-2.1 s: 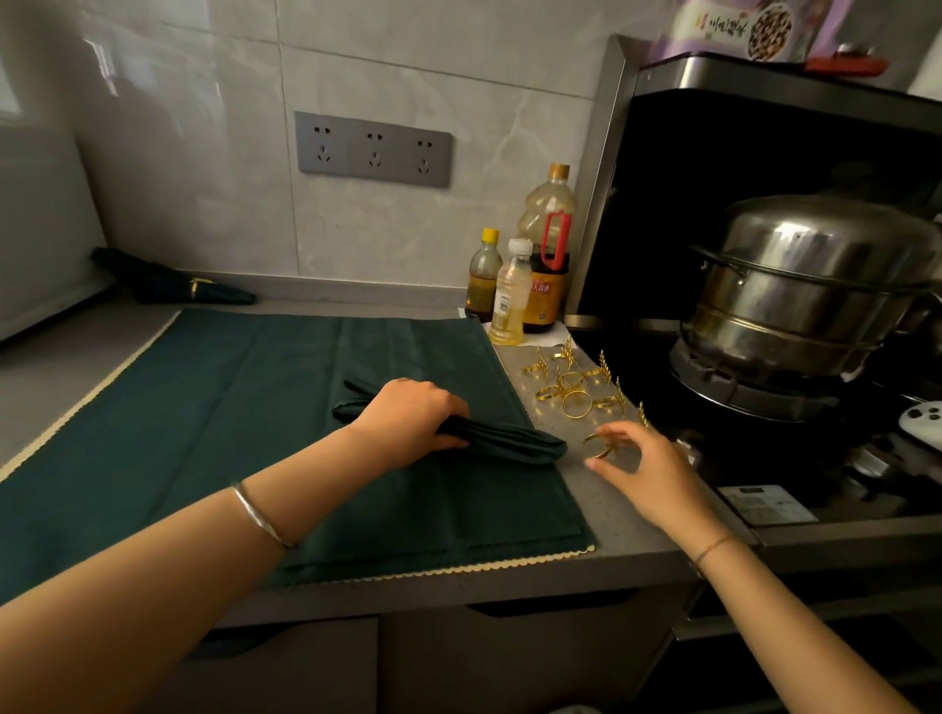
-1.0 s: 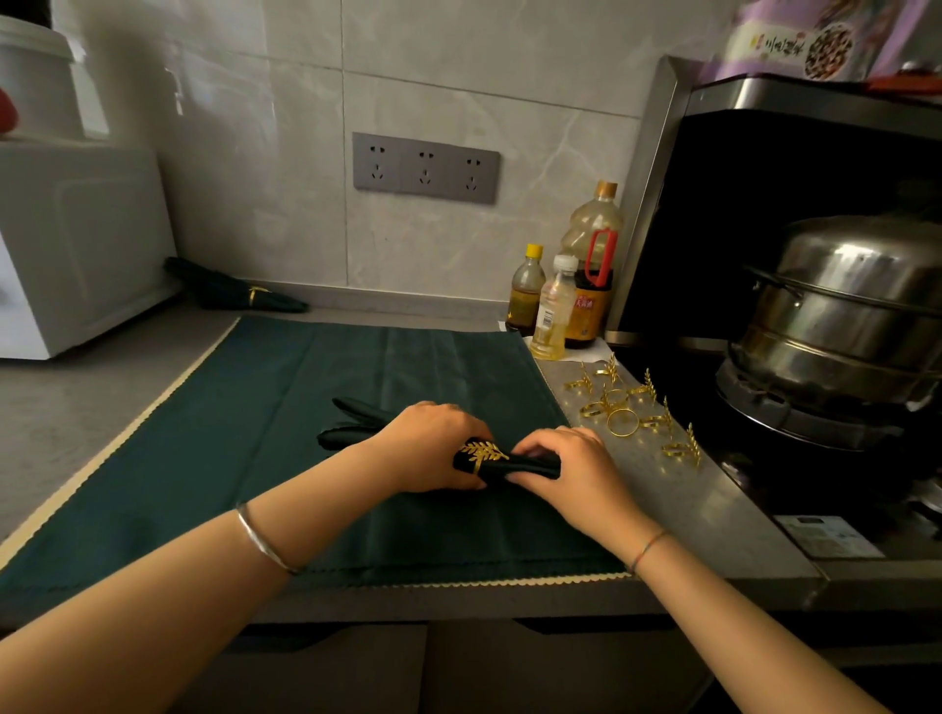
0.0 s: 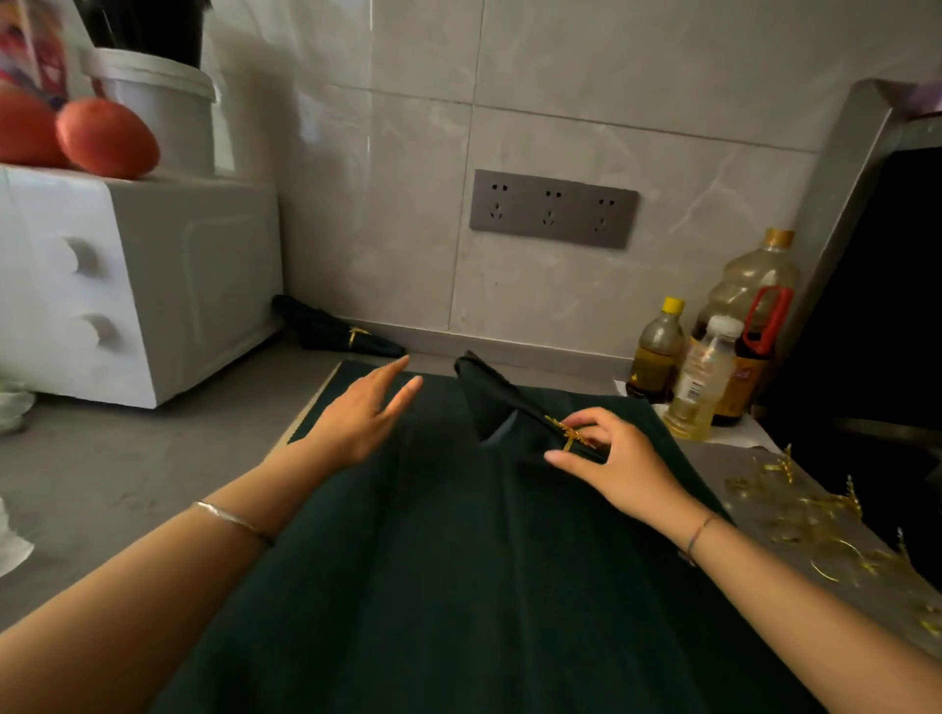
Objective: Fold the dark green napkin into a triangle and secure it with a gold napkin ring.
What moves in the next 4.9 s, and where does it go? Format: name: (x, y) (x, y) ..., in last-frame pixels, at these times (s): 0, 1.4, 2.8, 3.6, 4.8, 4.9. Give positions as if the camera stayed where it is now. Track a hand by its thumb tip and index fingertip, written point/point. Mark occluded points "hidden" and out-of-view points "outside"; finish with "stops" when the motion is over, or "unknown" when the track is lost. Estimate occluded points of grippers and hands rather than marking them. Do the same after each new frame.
dark green napkin: (518, 417) (434, 339) stops
gold leaf napkin ring: (570, 434) (452, 341) stops
dark green napkin: (464, 530) (464, 530) (476, 509) (502, 523) (517, 504) (511, 494)
left hand: (430, 383)/(409, 354) (407, 388)/(397, 369) outside/(530, 629) (390, 614)/(357, 619) (398, 430)/(398, 424) (403, 411)/(405, 405)
right hand: (543, 456)/(554, 423) (473, 359)/(483, 342) outside (683, 708)/(658, 675) (640, 465)/(638, 464) (619, 445)/(620, 447)

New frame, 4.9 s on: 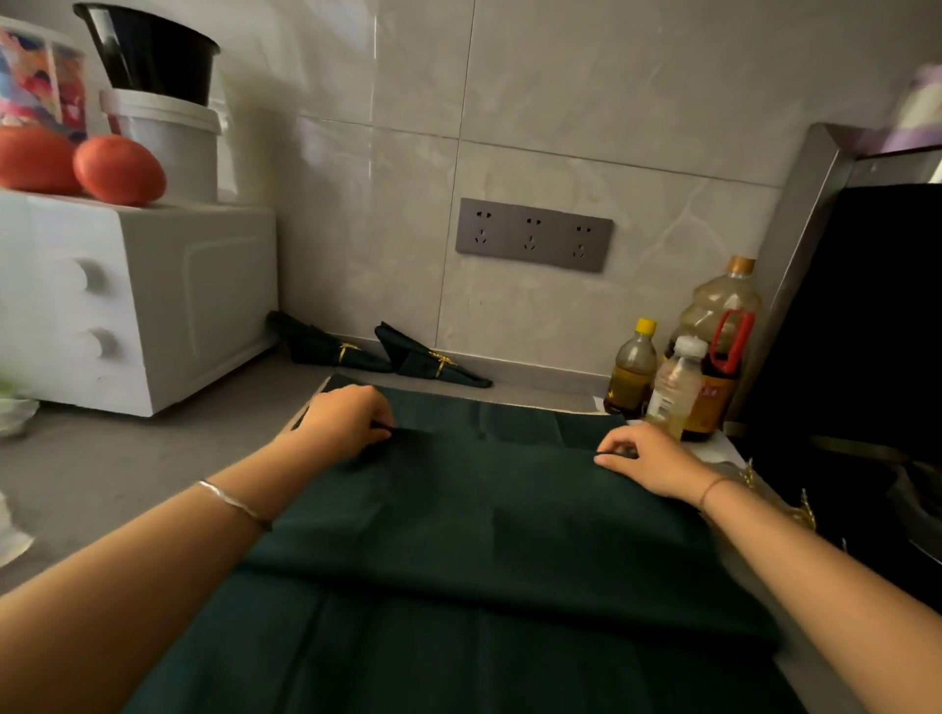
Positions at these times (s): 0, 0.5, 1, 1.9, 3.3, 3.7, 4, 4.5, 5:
dark green napkin: (493, 508) (482, 484) (484, 481) (495, 552) (484, 541) (467, 542) (466, 538) (450, 547) (485, 553)
left hand: (389, 425)/(392, 419) (394, 406)/(394, 398) (465, 546)/(489, 498) (485, 591)/(480, 536) (366, 521)/(325, 473) (362, 521)/(323, 473) (362, 521)/(323, 471) (332, 484)/(289, 443) (359, 577)/(363, 517)
right hand: (593, 461)/(594, 463) (565, 434)/(569, 431) (552, 561)/(530, 511) (608, 647)/(573, 574) (655, 583)/(678, 537) (532, 514)/(547, 476) (448, 467)/(479, 457) (338, 439)/(334, 429) (465, 571)/(440, 558)

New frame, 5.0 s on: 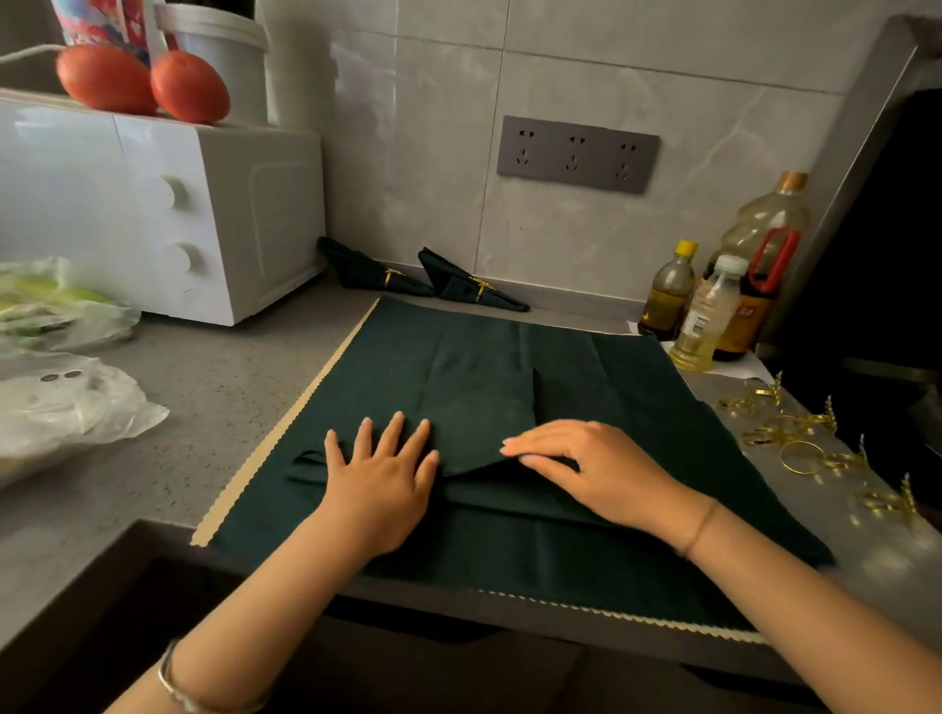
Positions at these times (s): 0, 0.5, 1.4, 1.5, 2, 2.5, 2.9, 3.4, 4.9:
dark green napkin: (533, 449) (552, 450) (554, 472) (553, 479) (548, 451) (554, 450) (550, 448) (559, 454) (562, 461)
left hand: (427, 460)/(425, 414) (450, 476)/(439, 426) (465, 434)/(462, 397) (464, 434)/(460, 396) (462, 435)/(457, 396) (537, 429)/(512, 389) (534, 431)/(510, 390) (534, 427)/(531, 396) (562, 451)/(552, 408)
right hand: (521, 454)/(497, 445) (551, 501)/(522, 487) (480, 410)/(472, 381) (478, 419)/(477, 389) (530, 386)/(533, 366) (574, 404)/(596, 383) (679, 403)/(682, 388) (606, 468)/(608, 470) (587, 441)/(585, 408)

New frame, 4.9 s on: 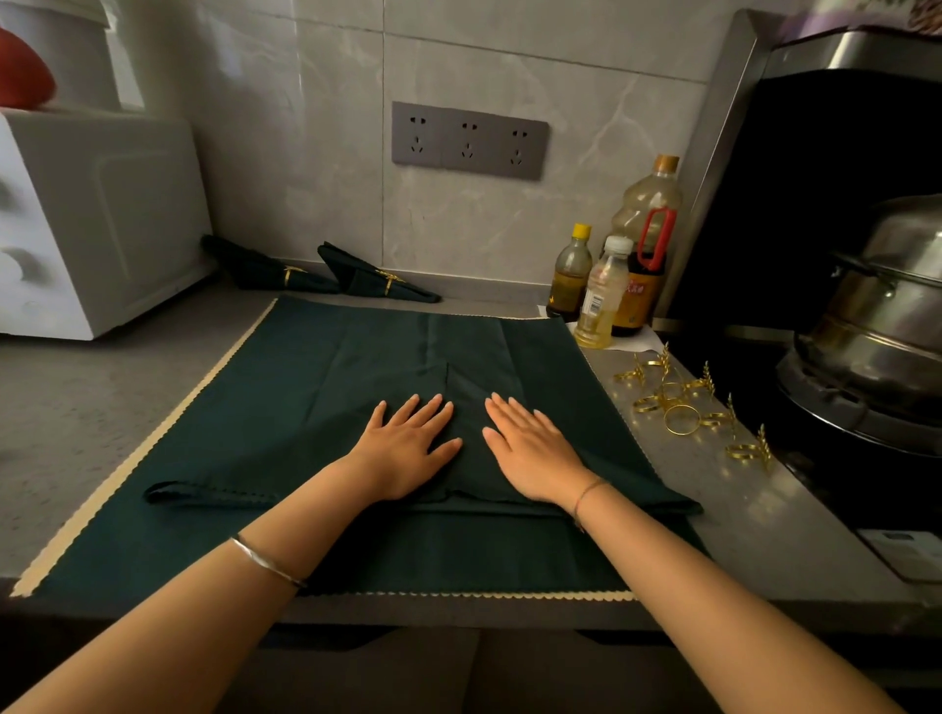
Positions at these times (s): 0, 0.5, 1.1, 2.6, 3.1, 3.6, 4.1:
dark green napkin: (464, 449) (465, 454) (447, 451) (419, 440) (420, 438) (430, 438) (427, 432)
left hand: (459, 439)/(453, 397) (461, 441)/(455, 399) (457, 539)/(480, 478) (459, 539)/(482, 480) (471, 558)/(478, 475) (474, 567)/(478, 478) (435, 508)/(450, 443)
right hand: (485, 426)/(486, 394) (614, 502)/(615, 451) (564, 522)/(540, 472) (458, 382)/(466, 370) (487, 437)/(458, 409) (526, 462)/(501, 430) (483, 489)/(461, 453)

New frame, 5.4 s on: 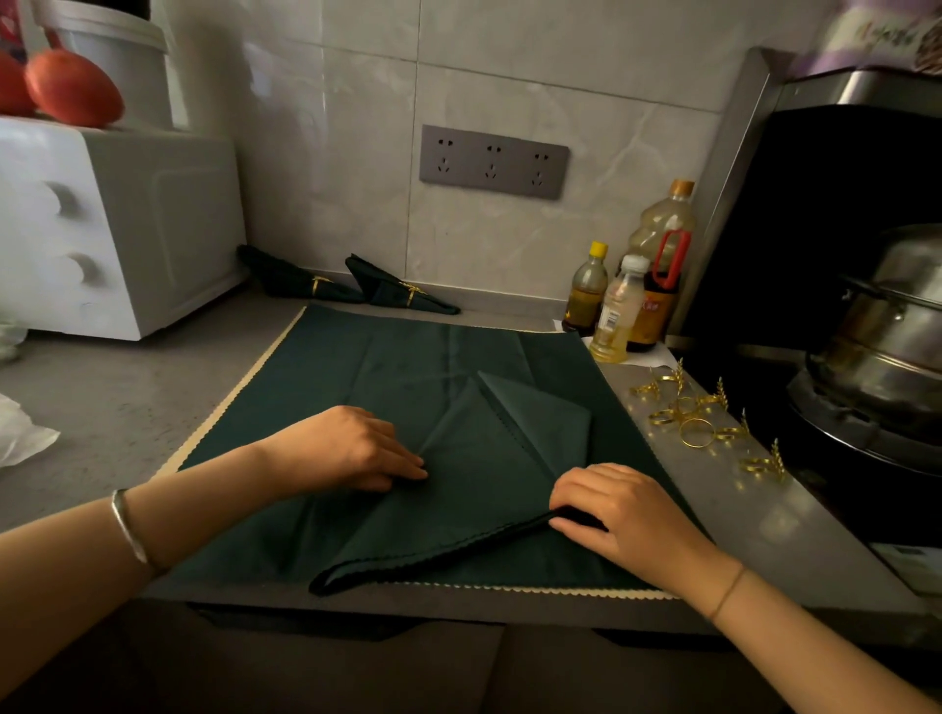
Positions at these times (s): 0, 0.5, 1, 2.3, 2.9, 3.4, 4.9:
dark green napkin: (486, 468) (507, 434) (519, 440) (487, 458) (503, 450) (503, 443) (519, 469)
left hand: (397, 486)/(418, 483) (440, 436)/(433, 433) (449, 400)/(445, 399) (472, 447)/(450, 405) (479, 457)/(490, 422) (477, 455)/(492, 421) (488, 425)/(462, 388)
right hand: (547, 520)/(548, 518) (549, 479)/(557, 460) (565, 407)/(570, 383) (485, 432)/(476, 403) (525, 411)/(519, 381) (565, 486)/(542, 466) (538, 424)/(551, 414)

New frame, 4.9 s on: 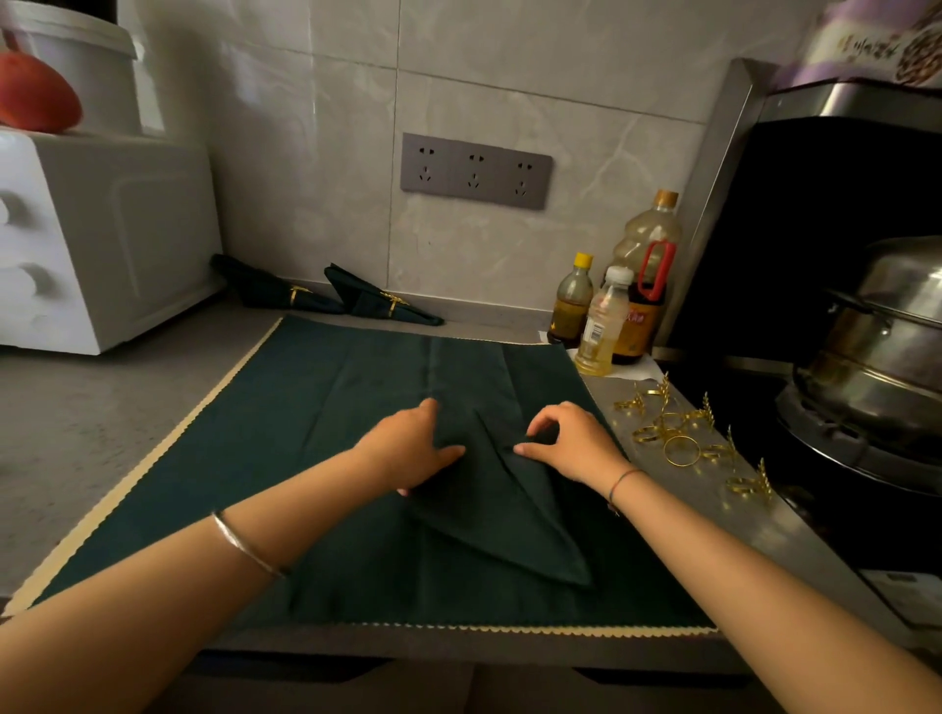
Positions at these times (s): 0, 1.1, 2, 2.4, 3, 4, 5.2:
dark green napkin: (493, 493) (537, 504) (527, 501) (530, 483) (533, 486) (522, 420) (510, 500)
left hand: (460, 447)/(435, 407) (511, 476)/(515, 435) (495, 568)/(502, 499) (504, 481)/(478, 483) (512, 479)/(529, 441) (510, 433)/(506, 360) (511, 548)/(527, 476)
right hand: (514, 445)/(528, 434) (604, 513)/(575, 491) (570, 563)/(579, 530) (569, 510)/(592, 522) (560, 498)/(549, 463) (554, 447)/(542, 434) (548, 551)/(530, 513)

